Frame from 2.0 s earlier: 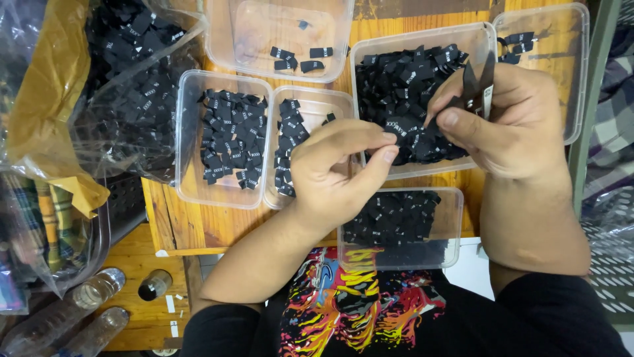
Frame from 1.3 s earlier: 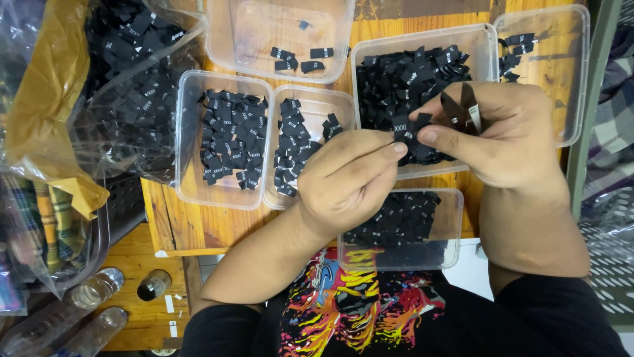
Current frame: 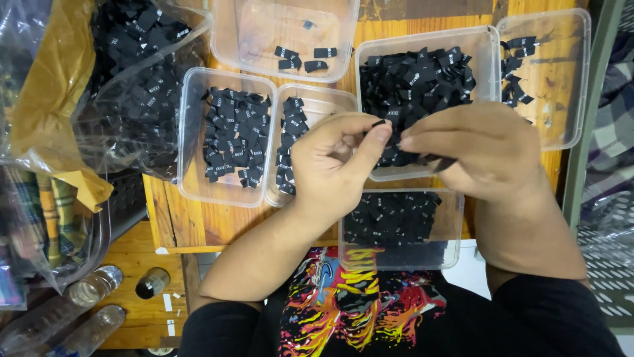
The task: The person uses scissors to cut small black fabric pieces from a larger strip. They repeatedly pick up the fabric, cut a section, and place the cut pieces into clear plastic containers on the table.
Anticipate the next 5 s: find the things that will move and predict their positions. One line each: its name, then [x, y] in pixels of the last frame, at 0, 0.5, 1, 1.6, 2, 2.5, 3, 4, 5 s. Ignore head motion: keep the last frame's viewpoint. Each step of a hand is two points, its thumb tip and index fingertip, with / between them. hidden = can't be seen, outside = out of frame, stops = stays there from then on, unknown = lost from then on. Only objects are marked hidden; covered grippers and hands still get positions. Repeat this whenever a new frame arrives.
black thread snips: [442, 163] [482, 118] [468, 107] [497, 88] [497, 85] [496, 85] [492, 83] [490, 81] [446, 122]
small black size label: [381, 124] hidden hidden [397, 149] [379, 132] [373, 130] [391, 144] hidden hidden
small black size label: hidden hidden [417, 123] [451, 104] [451, 103] [451, 101] [449, 99] [444, 98] [398, 141]
left hand: [383, 130]/[383, 128] [401, 141]/[395, 134] [411, 150]/[415, 143] [396, 152]/[397, 147] [383, 136]/[391, 126] [378, 134]/[390, 120] [395, 143]/[403, 137] [414, 215]/[421, 218] [412, 164]/[393, 124]
right hand: [431, 159]/[410, 144] [430, 127]/[437, 120] [427, 129]/[430, 120] [443, 109]/[456, 98] [444, 108]/[454, 97] [444, 105]/[455, 96] [439, 103]/[450, 96] [439, 101]/[451, 95] [404, 139]/[408, 131]

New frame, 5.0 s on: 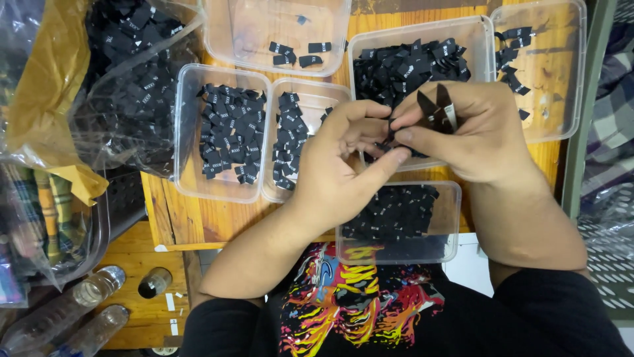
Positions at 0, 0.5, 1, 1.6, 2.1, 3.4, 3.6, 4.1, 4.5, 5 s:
black thread snips: [439, 111] [448, 110] [448, 106] [490, 69] [481, 70] hidden hidden hidden hidden hidden
small black size label: [391, 131] [397, 134] [390, 130] [391, 133] [368, 126] hidden hidden hidden hidden hidden
left hand: [405, 154]/[386, 113] [392, 147]/[392, 124] [389, 142]/[390, 121] [390, 143]/[379, 113] [365, 130]/[353, 107] [269, 122]/[251, 92] [319, 147]/[314, 122] [352, 156]/[368, 148] [326, 151]/[355, 147] [333, 152]/[361, 155]
right hand: [397, 129]/[401, 122] [395, 135]/[407, 90] [395, 123]/[402, 85] [442, 79]/[445, 62] [437, 72]/[442, 59] [431, 96]/[429, 55] [431, 102]/[426, 60] [401, 133]/[399, 115] [370, 153]/[386, 115] [392, 124]/[387, 114]

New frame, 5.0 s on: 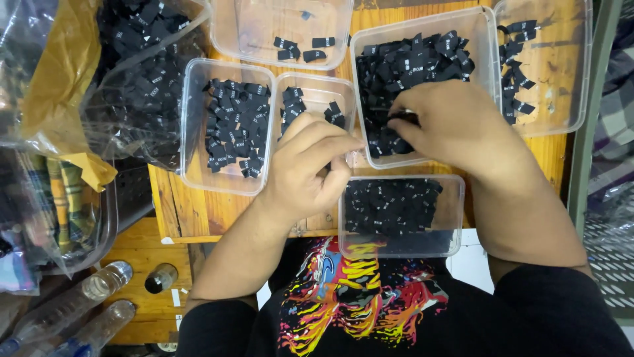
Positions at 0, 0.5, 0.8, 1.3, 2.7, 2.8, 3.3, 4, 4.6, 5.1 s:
black thread snips: hidden hidden hidden [452, 72] hidden hidden hidden [482, 70] [474, 66] [469, 63]
left hand: [336, 143]/[364, 146] [334, 142]/[359, 146] [333, 144]/[359, 147] [332, 144]/[356, 148] [330, 136]/[349, 137] [331, 136]/[350, 136] [338, 138]/[355, 139] [335, 138]/[354, 139] [352, 144]/[367, 147] [404, 120]/[417, 103]
right hand: [395, 119]/[391, 109] [404, 107]/[407, 58] [403, 137]/[403, 66] [425, 95]/[429, 69] [402, 135]/[399, 69] [392, 157]/[383, 80] [418, 134]/[400, 102] [429, 103]/[442, 67] [443, 117]/[430, 76] [455, 73]/[451, 51]

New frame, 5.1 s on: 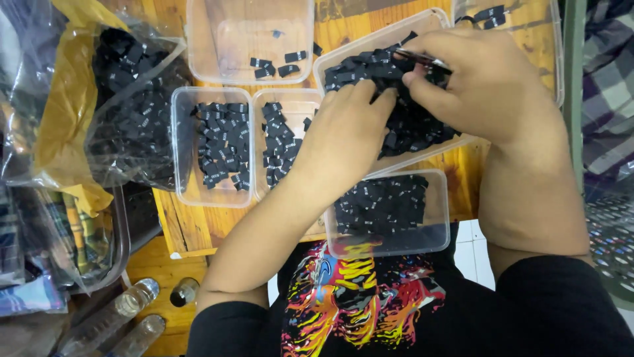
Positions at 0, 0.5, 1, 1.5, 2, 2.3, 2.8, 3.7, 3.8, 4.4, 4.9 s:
black thread snips: [424, 60] [429, 65] [435, 70] [430, 79] [446, 65] [424, 79] [402, 87] [422, 86] [419, 92] [551, 40] [549, 31]
small black size label: hidden hidden [363, 103] [371, 107] [389, 82] hidden hidden hidden hidden hidden hidden
left hand: [373, 122]/[384, 104] [374, 116]/[388, 105] [362, 120]/[356, 93] [360, 115]/[362, 104] [348, 108]/[354, 96] [354, 123]/[366, 101] [341, 127]/[356, 129] [351, 109]/[354, 100] [354, 111]/[354, 99] [404, 158]/[403, 147] [403, 165]/[390, 154]
right hand: [412, 71]/[405, 51] [428, 102]/[398, 84] [404, 83]/[403, 75] [386, 100]/[386, 82] [395, 70]/[403, 69] [406, 79]/[391, 82] [382, 97]/[375, 83] [381, 112]/[395, 101] [377, 114]/[390, 106] [540, 49]/[579, 72] [505, 52]/[551, 64]

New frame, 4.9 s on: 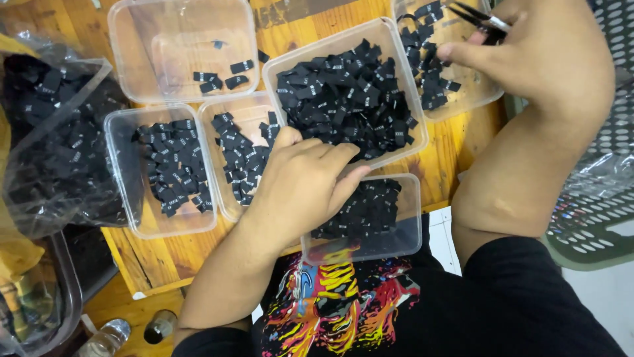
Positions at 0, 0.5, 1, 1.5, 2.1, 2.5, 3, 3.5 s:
black thread snips: [482, 22] [393, 95] [391, 86] [391, 90] [387, 94] [390, 94] [386, 96] [402, 75]
small black size label: hidden [341, 121] [334, 117] [291, 110] [289, 114] [292, 117] [305, 134] [302, 134]
small black size label: hidden hidden hidden hidden [347, 109] [347, 110] [338, 121] [353, 98]
left hand: [365, 168]/[351, 158] [334, 134]/[327, 114] [324, 126]/[325, 111] [298, 116]/[303, 116] [299, 126]/[312, 99] [304, 126]/[317, 103] [334, 134]/[338, 113] [323, 128]/[336, 114]
right hand: [447, 45]/[489, 53] [349, 116]/[350, 104] [347, 110]/[346, 89] [370, 98]/[366, 83] [349, 105]/[353, 101] [348, 103]/[352, 101] [345, 112]/[349, 108] [356, 89]/[358, 90]

